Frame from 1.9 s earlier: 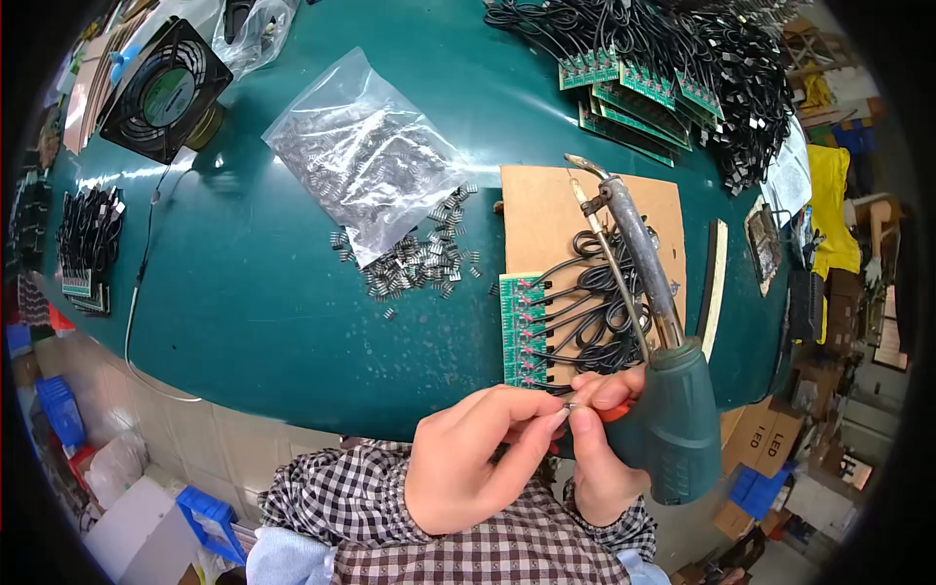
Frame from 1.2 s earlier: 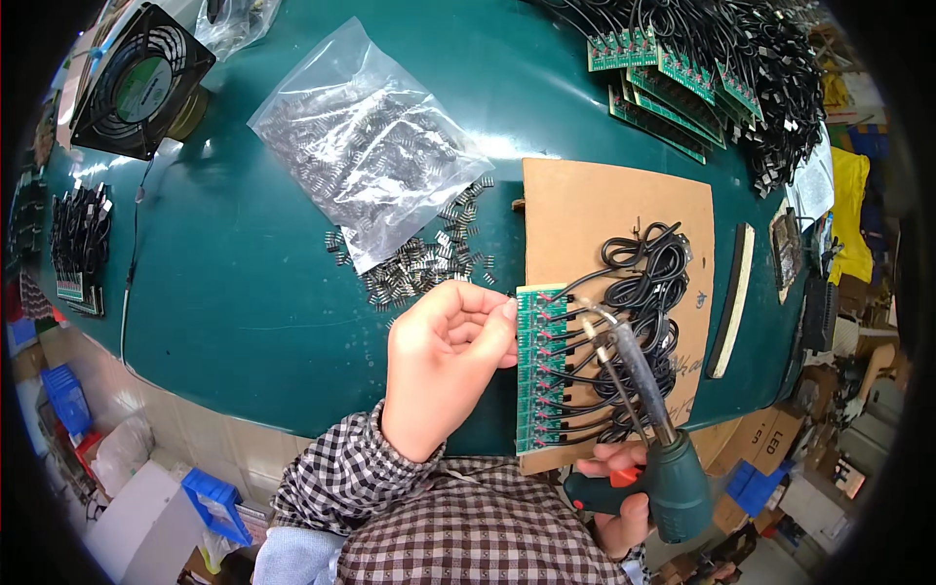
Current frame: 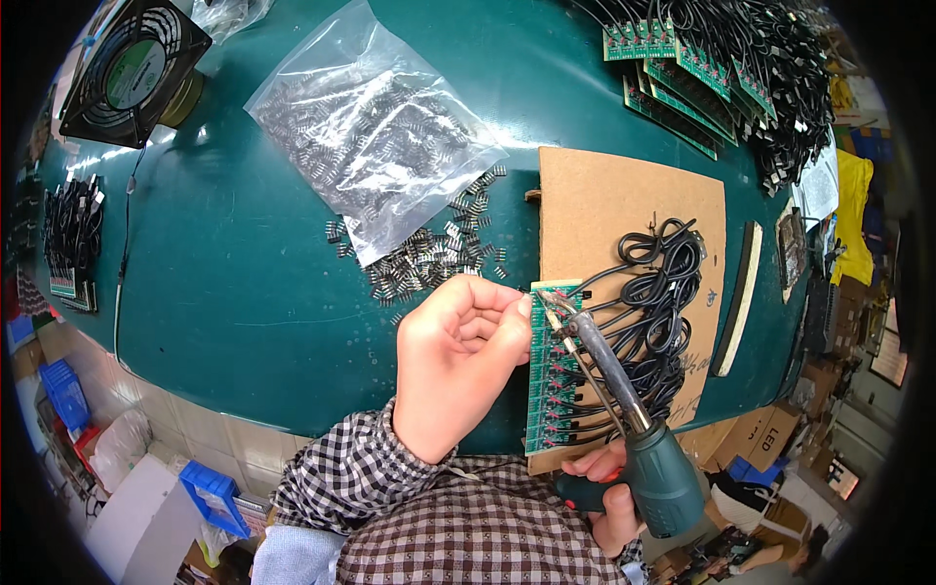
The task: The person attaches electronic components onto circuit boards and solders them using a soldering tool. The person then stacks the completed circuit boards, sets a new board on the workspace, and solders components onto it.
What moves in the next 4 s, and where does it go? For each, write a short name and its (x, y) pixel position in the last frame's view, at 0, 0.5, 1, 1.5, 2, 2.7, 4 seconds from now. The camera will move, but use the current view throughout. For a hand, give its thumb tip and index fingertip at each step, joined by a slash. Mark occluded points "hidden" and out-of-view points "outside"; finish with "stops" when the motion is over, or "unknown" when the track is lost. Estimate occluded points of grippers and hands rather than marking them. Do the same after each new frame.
green soldering gun: (652, 448) (650, 449) (648, 455) (657, 452) (651, 447) (650, 454) (687, 450)
right hand: (623, 488)/(620, 439) (616, 489)/(610, 448) (613, 493)/(607, 455) (628, 491)/(628, 445) (618, 487)/(616, 448) (614, 494)/(610, 454) (664, 494)/(650, 447)

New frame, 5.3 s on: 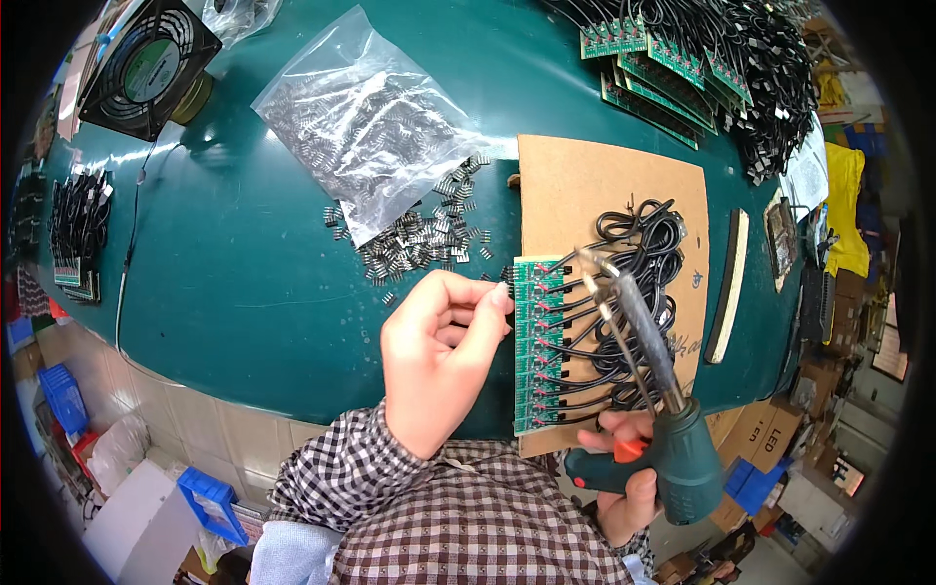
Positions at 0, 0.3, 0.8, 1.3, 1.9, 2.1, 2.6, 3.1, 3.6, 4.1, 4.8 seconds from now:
green soldering gun: (680, 427) (659, 436) (657, 441) (646, 436) (640, 432) (640, 435) (634, 444) (644, 437) (637, 441) (633, 445) (669, 452)
left hand: (500, 295)/(495, 298) (509, 302)/(502, 306) (513, 303)/(501, 308) (515, 301)/(499, 311) (515, 300)/(499, 310) (515, 300)/(499, 310) (515, 300)/(499, 311) (514, 301)/(501, 311) (514, 300)/(501, 310) (516, 302)/(501, 311) (432, 322)/(431, 302)
right hand: (649, 472)/(634, 412) (635, 484)/(622, 434) (628, 487)/(615, 442) (616, 480)/(602, 450) (608, 475)/(592, 451) (609, 476)/(596, 450) (604, 483)/(597, 451) (616, 480)/(604, 444) (602, 481)/(593, 455) (600, 485)/(594, 456) (646, 489)/(633, 449)

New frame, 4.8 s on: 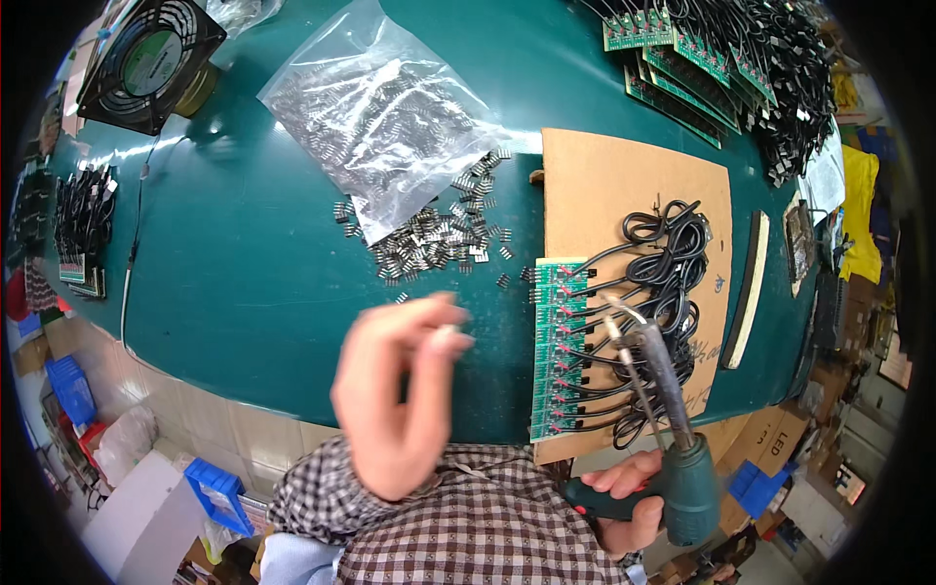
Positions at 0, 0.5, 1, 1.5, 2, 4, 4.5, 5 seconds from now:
green soldering gun: (686, 461) (700, 453) (711, 413) (697, 449) (672, 469) (651, 463) (658, 463) (649, 460)
small black pin connector: hidden (455, 333) (609, 441) (530, 315) (535, 311) (538, 310) hidden hidden
left hand: (449, 326)/(449, 304) (436, 345)/(437, 339) (578, 448)/(594, 434) (520, 324)/(513, 324) (534, 317)/(524, 323) (531, 317)/(525, 325) unknown
right hand: (661, 498)/(649, 456) (664, 500)/(651, 447) (611, 446)/(644, 429) (625, 477)/(651, 432) (641, 499)/(637, 454) (615, 498)/(603, 476) (618, 500)/(607, 474) (612, 499)/(601, 478)

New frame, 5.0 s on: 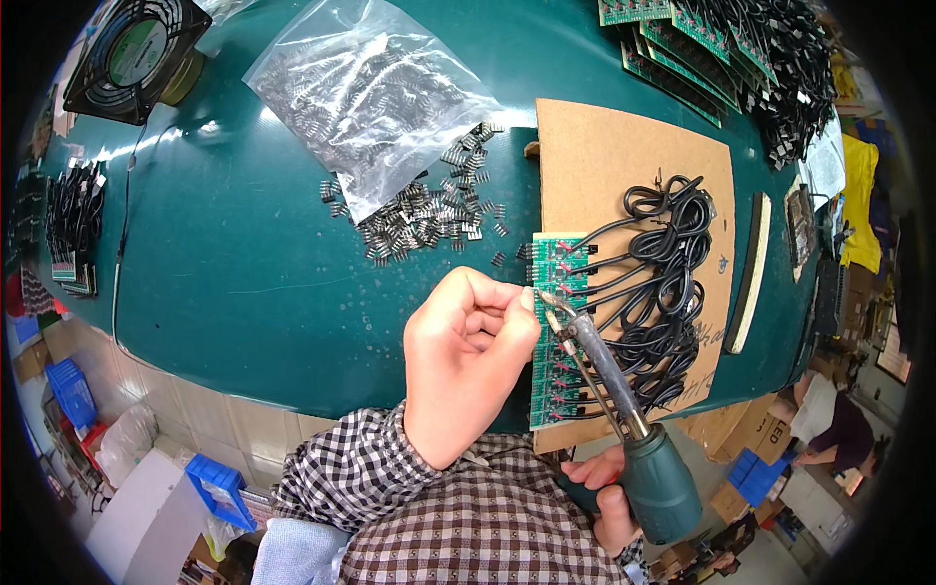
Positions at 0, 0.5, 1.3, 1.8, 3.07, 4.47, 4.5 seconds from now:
green soldering gun: (651, 449) (647, 456) (693, 444) (704, 445) (704, 456) (648, 455) (648, 455)
small black pin connector: hidden hidden hidden (503, 264) (528, 314) stops
right hand: (613, 490)/(601, 468) (607, 494)/(595, 477) (659, 490)/(656, 440) (670, 487)/(661, 438) (641, 488)/(664, 436) (617, 494)/(601, 473) (615, 496)/(600, 474)

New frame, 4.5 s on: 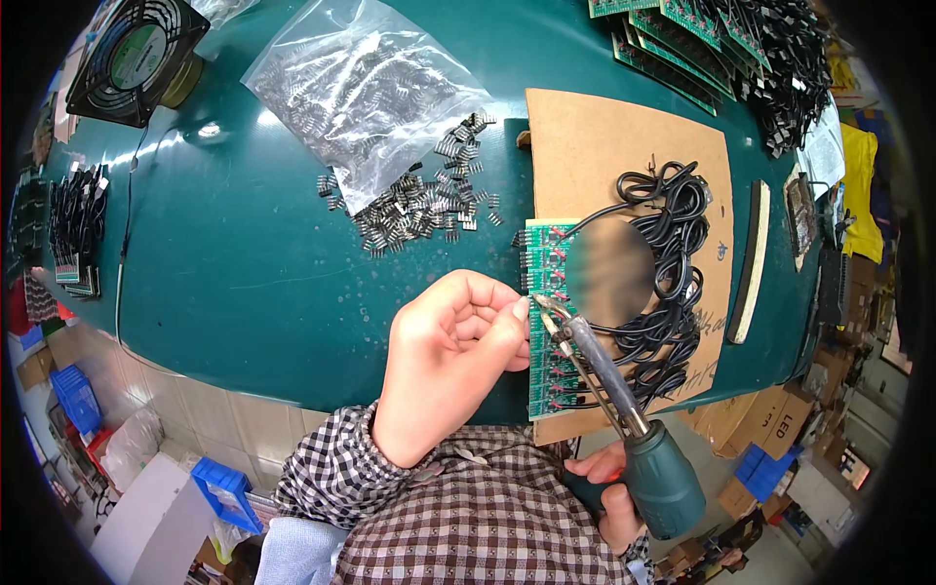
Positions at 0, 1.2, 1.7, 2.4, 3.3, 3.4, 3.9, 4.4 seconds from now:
green soldering gun: (651, 446) (650, 452) (649, 457) (656, 460) (657, 454) (662, 456) (704, 434) (707, 422)
left hand: (519, 304)/(517, 307) (520, 306)/(518, 307) (521, 305)/(518, 306) (520, 303)/(518, 306) (520, 302)/(518, 307) (521, 303)/(518, 306) (447, 260)/(438, 241) (433, 266)/(425, 262)
right hand: (618, 488)/(602, 466) (607, 491)/(600, 469) (606, 495)/(596, 479) (618, 495)/(603, 483) (620, 494)/(602, 479) (624, 494)/(609, 473) (674, 476)/(662, 431) (678, 470)/(658, 420)

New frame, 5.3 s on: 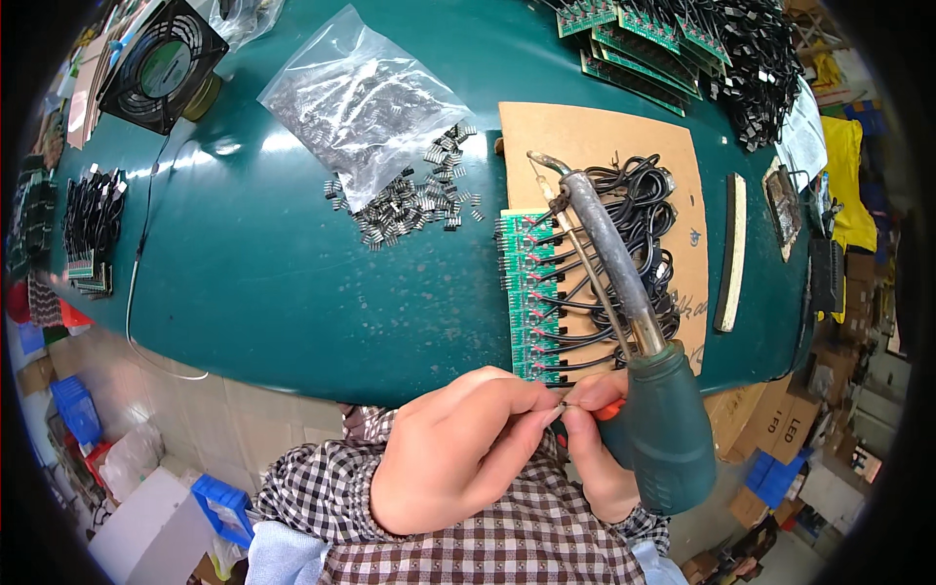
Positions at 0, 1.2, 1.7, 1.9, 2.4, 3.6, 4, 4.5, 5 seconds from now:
green soldering gun: (660, 374) (651, 443) (643, 437) (641, 437) (640, 445) (640, 445) (639, 450) (650, 451) (692, 414)
small black pin connector: (563, 405) (504, 300) (506, 299) (506, 299) hidden (506, 299) stops
left hand: (534, 414)/(538, 401) (503, 307)/(499, 310) stops
right hand: (566, 415)/(589, 392) (622, 485)/(604, 457) (613, 479)/(597, 459) (608, 479)/(596, 457) (606, 484)/(594, 472) (605, 488)/(592, 473) (605, 489)/(591, 477) (619, 489)/(597, 479) (675, 462)/(653, 420)

